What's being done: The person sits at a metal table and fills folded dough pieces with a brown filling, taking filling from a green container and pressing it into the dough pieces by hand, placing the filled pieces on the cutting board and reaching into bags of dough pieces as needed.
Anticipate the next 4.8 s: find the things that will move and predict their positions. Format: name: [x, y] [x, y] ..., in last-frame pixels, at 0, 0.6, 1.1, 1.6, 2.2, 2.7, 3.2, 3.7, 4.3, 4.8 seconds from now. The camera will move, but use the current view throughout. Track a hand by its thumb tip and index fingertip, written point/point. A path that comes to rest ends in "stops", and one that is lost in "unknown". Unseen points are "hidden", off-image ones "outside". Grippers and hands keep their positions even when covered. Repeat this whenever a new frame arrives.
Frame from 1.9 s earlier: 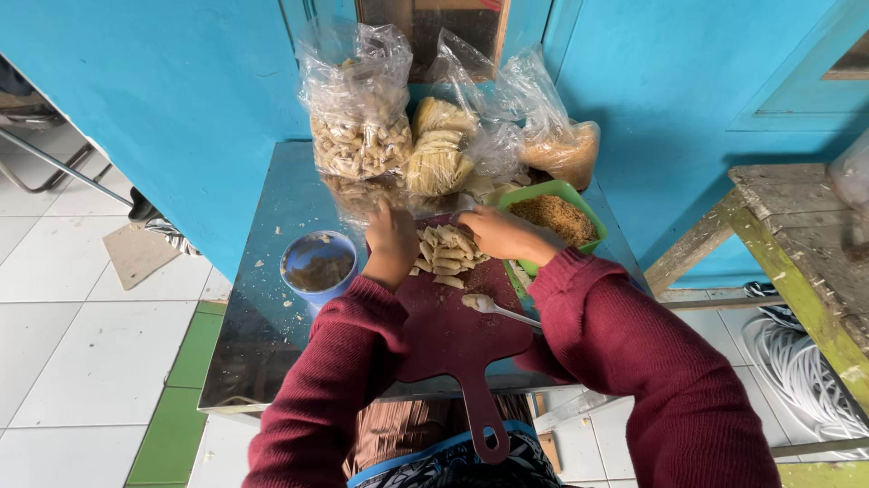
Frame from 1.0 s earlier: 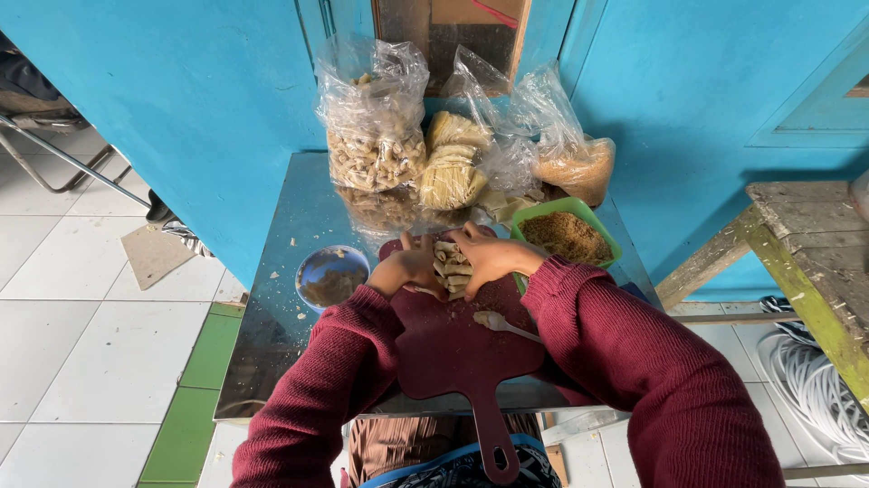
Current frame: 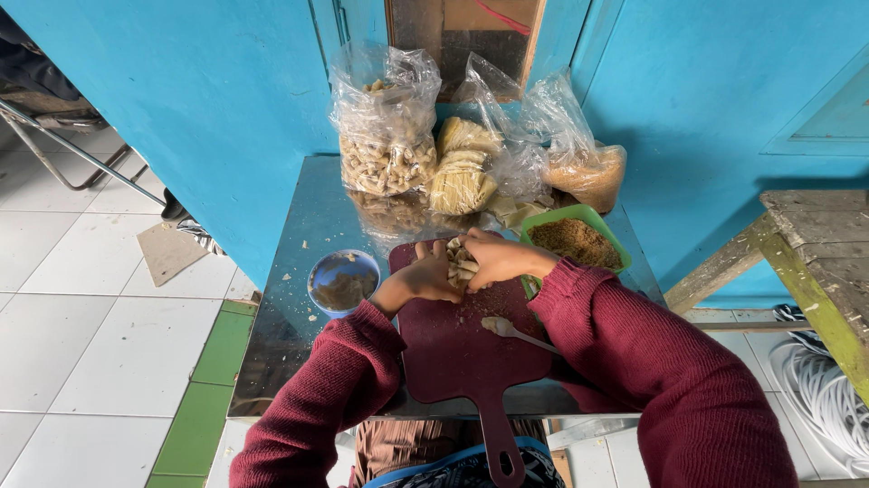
bunch of small rolled dough pieces: [460, 264] [458, 263] [460, 246] [418, 88] [386, 81] [372, 77] [372, 80] [378, 84] stops
left hand: [463, 305]/[440, 242] [467, 298]/[446, 244] [463, 288]/[445, 235] [421, 138]/[416, 87] [384, 116]/[389, 41] [381, 92]/[370, 60] [351, 83]/[344, 78] [416, 192]/[411, 154] [459, 308]/[473, 279] [459, 310]/[471, 290]
right hand: [474, 292]/[466, 242] [471, 289]/[468, 255] [477, 276]/[465, 249] [413, 131]/[411, 118] [368, 94]/[360, 68] [343, 83]/[364, 57] [344, 98]/[352, 38] [492, 70]/[489, 74] [471, 116]/[455, 105] [457, 135]/[436, 110]

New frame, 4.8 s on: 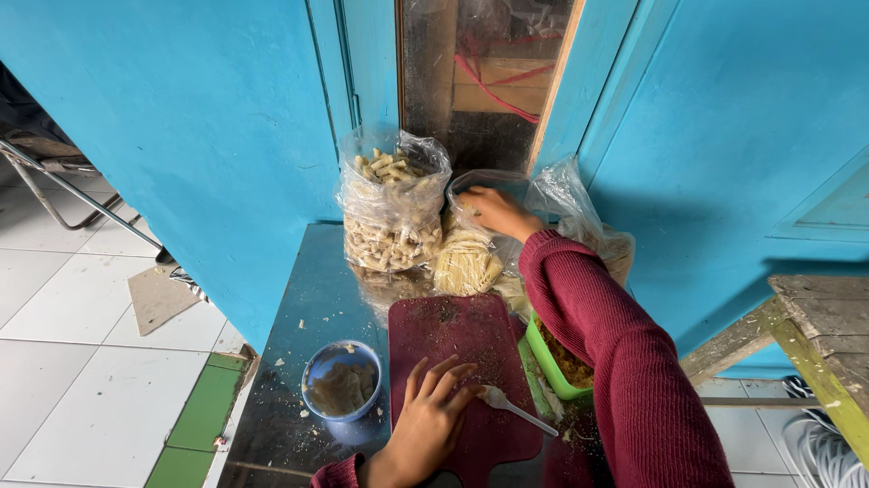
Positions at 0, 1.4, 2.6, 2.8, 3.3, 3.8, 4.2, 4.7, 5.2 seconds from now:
stack of yellow dough wrappers: hidden [459, 455] outside stops
thin dough wrapper: hidden [435, 416] [465, 394] [490, 391] [480, 379] [475, 370] [487, 414] [481, 426] [481, 426]
white plastic spoon: [512, 408] [512, 408] [518, 394] [526, 392] [498, 388] [511, 391] [522, 393] [516, 389] [497, 403]
left hand: [464, 409]/[477, 387] [426, 411]/[436, 396] [454, 407]/[457, 367] [491, 403]/[480, 355] [477, 395]/[477, 349] [473, 409]/[482, 380] [472, 449]/[479, 431] [444, 437]/[446, 410] [448, 451]/[465, 424]
right hand: [464, 214]/[443, 190] [470, 357]/[467, 360] [523, 399]/[531, 393] [529, 401]/[532, 383] [509, 384]/[507, 380] [512, 391]/[506, 381] [530, 422]/[518, 411] [531, 392]/[531, 380] [511, 412]/[489, 402]

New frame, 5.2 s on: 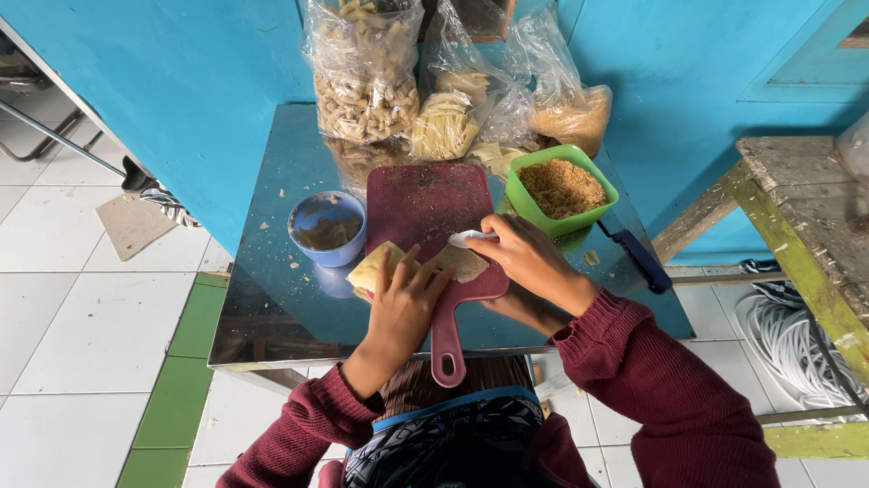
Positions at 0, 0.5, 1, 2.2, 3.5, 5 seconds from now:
left hand: [433, 287]/[448, 263] [435, 289]/[450, 264] [436, 290]/[450, 264] [435, 291]/[450, 264] [454, 272]/[433, 261] [454, 269]/[453, 261]
right hand: [490, 251]/[470, 242] [485, 259]/[472, 238] [487, 272]/[471, 241] [552, 197]/[551, 197] [471, 261]/[468, 257] [477, 262]/[473, 256]

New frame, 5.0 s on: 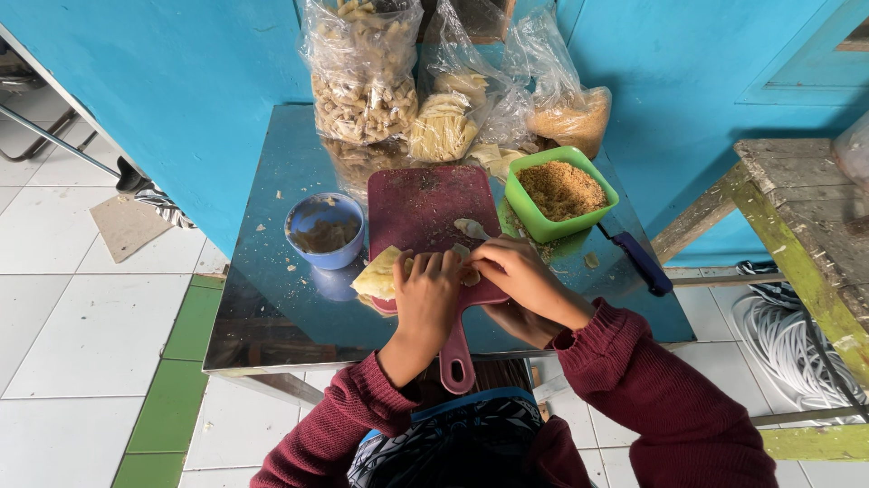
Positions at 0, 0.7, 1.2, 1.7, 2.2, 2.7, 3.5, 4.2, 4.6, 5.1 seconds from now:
stack of yellow dough wrappers: [377, 275] [377, 275] [377, 275] [377, 275] [377, 275] [377, 275] [377, 275] [403, 275] stops
thin dough wrapper: [464, 264] [464, 263] [461, 260] [461, 258] [460, 254] [459, 249] [459, 247] [450, 243] [442, 192] [446, 199]
left hand: [453, 272]/[452, 263] [452, 271]/[453, 262] [460, 267]/[450, 264] [454, 257]/[451, 255] [456, 267]/[454, 262] [447, 254]/[451, 243] [447, 259]/[451, 242] [401, 273]/[401, 250] [403, 286]/[395, 266] [388, 261]/[382, 255]
right hand: [477, 264]/[472, 258] [473, 294]/[471, 270] [468, 264]/[468, 258] [474, 268]/[473, 264] [474, 268]/[472, 256] [472, 258]/[470, 250] [473, 256]/[469, 246] [472, 251]/[457, 236] [454, 199]/[455, 192] [432, 245]/[425, 241]

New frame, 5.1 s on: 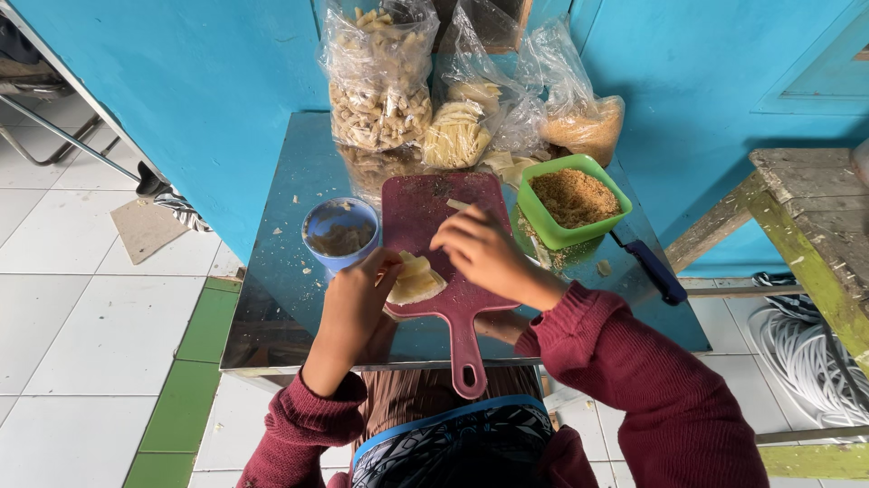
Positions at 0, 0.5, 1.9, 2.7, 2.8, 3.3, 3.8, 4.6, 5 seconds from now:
thin dough wrapper: hidden hidden [405, 264] [489, 268] [488, 271] stops
white plastic spoon: [500, 237] [500, 237] [500, 237] [501, 244] [502, 242] [497, 244] [498, 255] [497, 248] [502, 240]
left hand: [401, 266]/[396, 260] [395, 267]/[393, 260] [385, 265]/[388, 250] [473, 268]/[477, 262] [479, 286]/[478, 283] [471, 299]/[478, 290] stops
right hand: [445, 250]/[438, 247] [419, 255]/[421, 251] [431, 289]/[425, 277] [516, 262]/[511, 246] [520, 247]/[509, 235] [516, 250]/[496, 243] [510, 270]/[495, 255] [503, 279]/[486, 243] [513, 262]/[504, 244]

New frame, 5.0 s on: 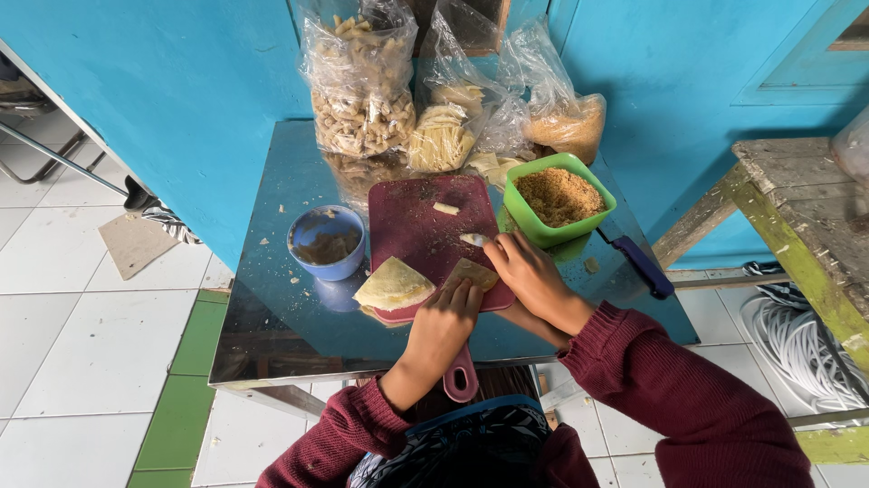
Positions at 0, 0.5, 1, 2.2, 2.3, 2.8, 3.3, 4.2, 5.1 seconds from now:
left hand: [465, 305]/[471, 291] [458, 308]/[467, 288] [451, 293]/[438, 293] [447, 276]/[441, 277] [452, 278]/[448, 270] [469, 274]/[463, 267] [474, 286]/[468, 277] [459, 310]/[473, 283] [460, 308]/[472, 284]
right hand: [502, 262]/[491, 245] [540, 213]/[537, 201] [546, 196]/[546, 194] [470, 274]/[473, 268] [472, 276]/[473, 270] [497, 273]/[501, 265] [485, 274]/[489, 265] [481, 283]/[479, 272] [486, 286]/[481, 281]

